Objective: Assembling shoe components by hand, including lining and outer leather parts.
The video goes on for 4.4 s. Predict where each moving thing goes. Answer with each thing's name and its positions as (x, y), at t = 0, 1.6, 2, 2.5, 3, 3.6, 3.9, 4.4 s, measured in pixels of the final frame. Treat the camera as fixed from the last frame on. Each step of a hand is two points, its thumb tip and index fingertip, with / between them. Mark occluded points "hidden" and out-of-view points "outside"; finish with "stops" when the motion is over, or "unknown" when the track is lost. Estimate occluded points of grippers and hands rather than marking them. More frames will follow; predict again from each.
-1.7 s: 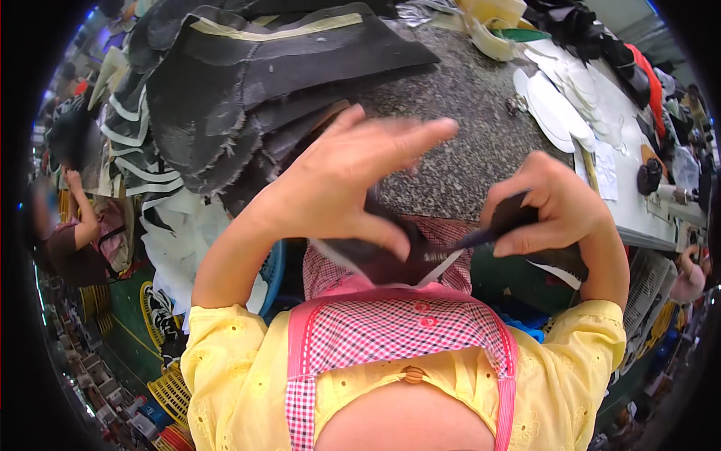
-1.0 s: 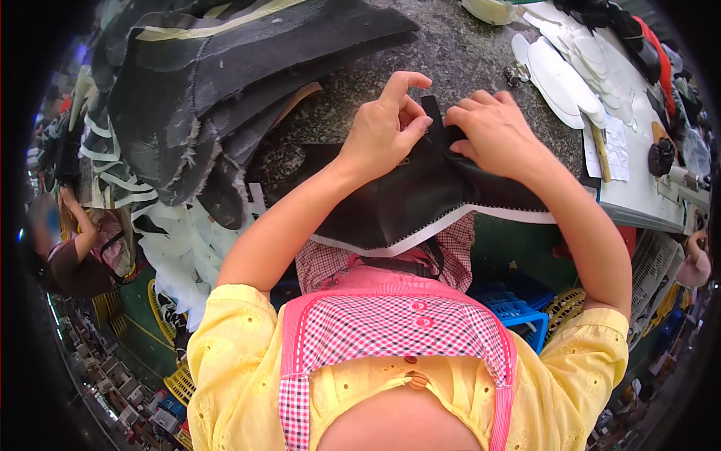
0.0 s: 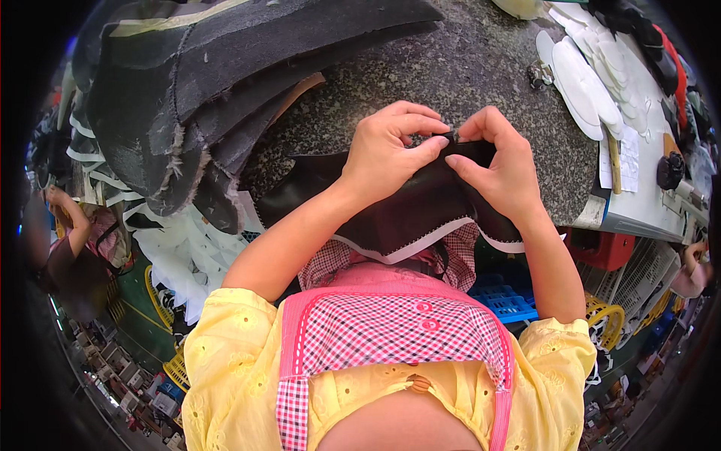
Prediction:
black leather boot upper with white edging: (422, 201) (420, 208) (429, 211) (430, 208) (427, 189) outside (478, 123) (445, 153)
left hand: (442, 142)/(441, 127) (438, 172)/(434, 133) (448, 165)/(440, 146) (449, 162)/(441, 155) (460, 137)/(451, 133) unknown
right hand: (455, 157)/(463, 126) (452, 157)/(455, 148) (456, 156)/(464, 155) (456, 154)/(462, 151) (501, 125)/(503, 107) (620, 84)/(619, 40) (429, 181)/(431, 134) (594, 124)/(604, 115)

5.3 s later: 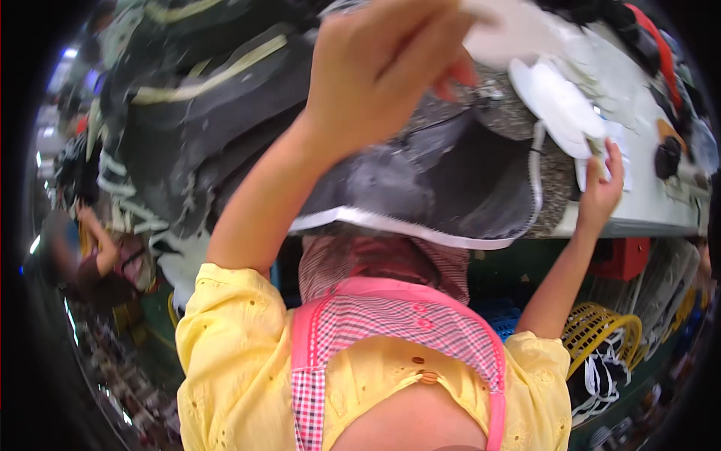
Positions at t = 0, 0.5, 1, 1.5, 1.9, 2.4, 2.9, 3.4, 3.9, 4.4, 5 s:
black leather boot upper with white edging: (428, 186) (428, 186) (428, 186) (428, 186) (428, 186) (423, 179) (419, 179) (407, 182) (404, 182) (399, 183) (410, 169)
white notched heel stiffener: (507, 34) (352, 173) (340, 138) (329, 151) (408, 193) (371, 259) (365, 258) (363, 254) (364, 251) (384, 255) (372, 212)
left hand: (472, 27)/(475, 29) (313, 183)/(315, 167) (291, 167)/(297, 153) (285, 176)/(290, 164) (317, 240)/(294, 183) (323, 201)/(322, 190) (327, 189)/(324, 187) (317, 198)/(319, 192) (315, 200)/(320, 195) (306, 229)/(311, 237) (339, 221)/(346, 209)
right hand: (582, 157)/(595, 137) (398, 163)/(390, 169) (402, 179)/(404, 175) (392, 198)/(402, 195) (452, 223)/(448, 216) (396, 267)/(399, 253) (389, 269)/(398, 254) (388, 268)/(397, 253) (387, 265)/(393, 249) (409, 260)/(408, 245) (397, 207)/(405, 207)

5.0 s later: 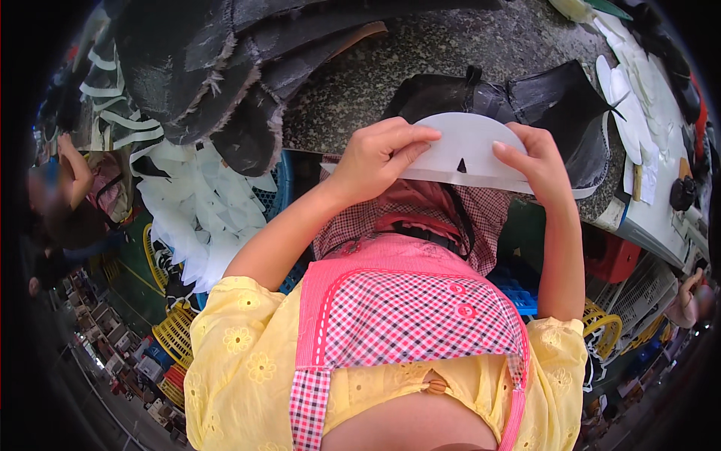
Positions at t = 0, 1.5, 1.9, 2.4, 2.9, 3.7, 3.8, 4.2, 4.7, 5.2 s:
black leather boot upper with white edging: (518, 113) (514, 122) (521, 127) (486, 199) (491, 159) (606, 153) (553, 195) (506, 188) (498, 156) (520, 118)
white notched heel stiffener: (464, 144) (462, 137) (481, 138) hidden hidden hidden hidden hidden hidden hidden
left hand: (423, 145)/(438, 133) (415, 178)/(442, 125) (456, 159)/(462, 128) (485, 154)/(448, 105) (533, 52)/(512, 17) (585, 211)/(615, 45) (580, 192)/(573, 64) (532, 180)/(530, 110) (510, 121)/(516, 110) (541, 75)/(514, 28)
right hand: (496, 148)/(496, 150) (471, 201)/(494, 142) (489, 155)/(498, 128) (516, 193)/(518, 164) (557, 135)/(533, 117) (608, 225)/(607, 153) (597, 202)/(586, 140) (536, 161)/(529, 131) (543, 144)/(514, 123) (571, 131)/(551, 87)

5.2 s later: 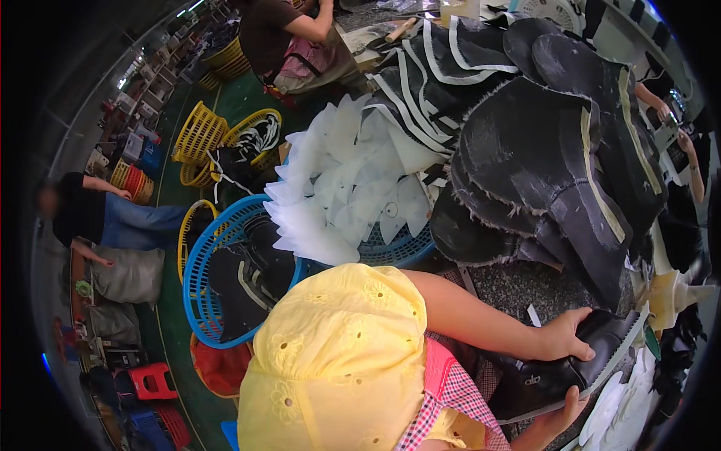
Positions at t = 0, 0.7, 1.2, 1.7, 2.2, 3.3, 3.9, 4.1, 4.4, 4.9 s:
black leather boot upper with white edging: (563, 366) (569, 379) (558, 376) (568, 385) (556, 378) (560, 376) (558, 368) stops
blue basket of translucent stiffeners: (355, 186) (355, 186) (355, 186) (355, 186) (355, 186) (355, 186) (349, 205) (350, 203) (355, 210) (359, 215)
left hand: (592, 357)/(603, 330) (558, 399)/(601, 358) (574, 357)/(587, 343) (574, 380)/(607, 341) (577, 361)/(602, 339) (469, 338)/(480, 333) (325, 239)/(326, 237) (349, 239)/(351, 240) (350, 236)/(351, 229) (297, 195)/(290, 192)
right hand: (576, 390)/(585, 366) (578, 412)/(584, 388) (566, 399)/(569, 379) (578, 403)/(583, 389) (561, 407)/(562, 401) (563, 376)/(572, 362) (366, 281)/(365, 252) (372, 258)/(367, 231) (385, 281)/(382, 261) (427, 262)/(442, 254)

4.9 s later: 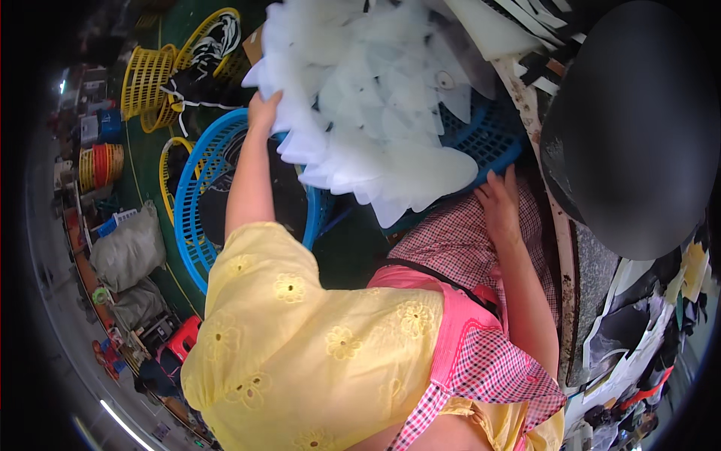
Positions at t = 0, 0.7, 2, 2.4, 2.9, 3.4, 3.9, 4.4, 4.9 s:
black leather boot upper with white edging: (622, 327) (622, 327) (622, 327) (622, 327) (622, 327) (622, 327) (622, 327) (651, 286) (677, 313)
white notched heel stiffener: hidden hidden (634, 245) (634, 245) (634, 245) (634, 245) (640, 236) (645, 227) hidden
translucent white toe stiffener: hidden (431, 151) (547, 309) (602, 368) (598, 350) (596, 346) (599, 358) (616, 357) (603, 361)
dark grey lining with yellow tape: (679, 143) (679, 143) (679, 143) (679, 143) (679, 143) (679, 143) (679, 143) (682, 121) hidden
blue basket of translucent stiffeners: (383, 107) (376, 95) (439, 100) stops
left hand: (279, 93)/(270, 91) (422, 156)/(421, 139) (490, 217)/(495, 204) (598, 345)/(602, 344) (588, 334)/(591, 333) (553, 345)/(590, 333) (645, 326)/(666, 325) (679, 160)/(688, 143) unknown
right hand: (490, 174)/(500, 158) (497, 174)/(474, 169) (554, 365)/(572, 251) (611, 352)/(609, 354) (605, 333)/(608, 333) (579, 340)/(612, 333) (588, 348)/(621, 336) (615, 229)/(662, 208) (645, 340)/(669, 335)

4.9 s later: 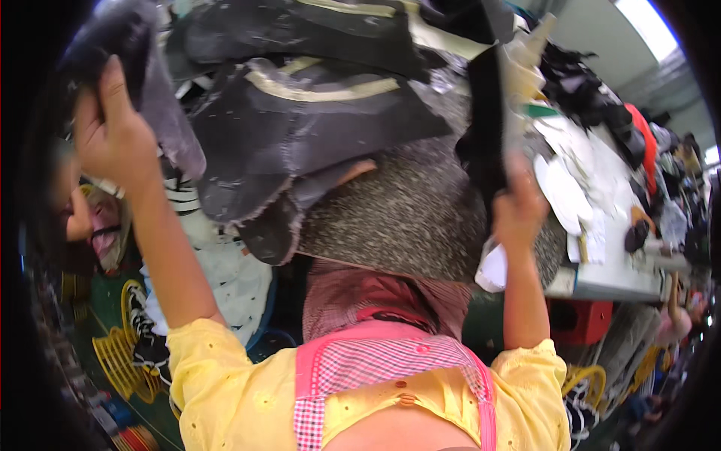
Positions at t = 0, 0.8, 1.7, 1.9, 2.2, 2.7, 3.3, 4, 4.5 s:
black leather boot upper with white edging: (491, 141) (613, 266) (479, 264) (484, 281) (451, 281) (430, 257) (433, 256) (427, 265) (435, 271)
dark grey lining with yellow tape: (130, 79) (430, 243) (399, 204) (399, 204) (399, 204) (399, 204) (399, 204) (523, 218) (524, 223)
left hand: (136, 62)/(140, 60) (473, 301)/(492, 236) (433, 284)/(442, 278) (416, 322)/(441, 317) (365, 280)/(370, 259) (353, 253)/(361, 248) (371, 247)/(376, 190) (417, 231)/(414, 219) (422, 230)/(409, 224)
right hand: (511, 196)/(519, 156) (640, 305)/(639, 265) (556, 300)/(581, 291) (514, 291)/(526, 252) (520, 270)/(515, 254) (460, 228)/(459, 220) (451, 224)/(459, 218) (452, 246)/(464, 237) (455, 241)/(465, 237)

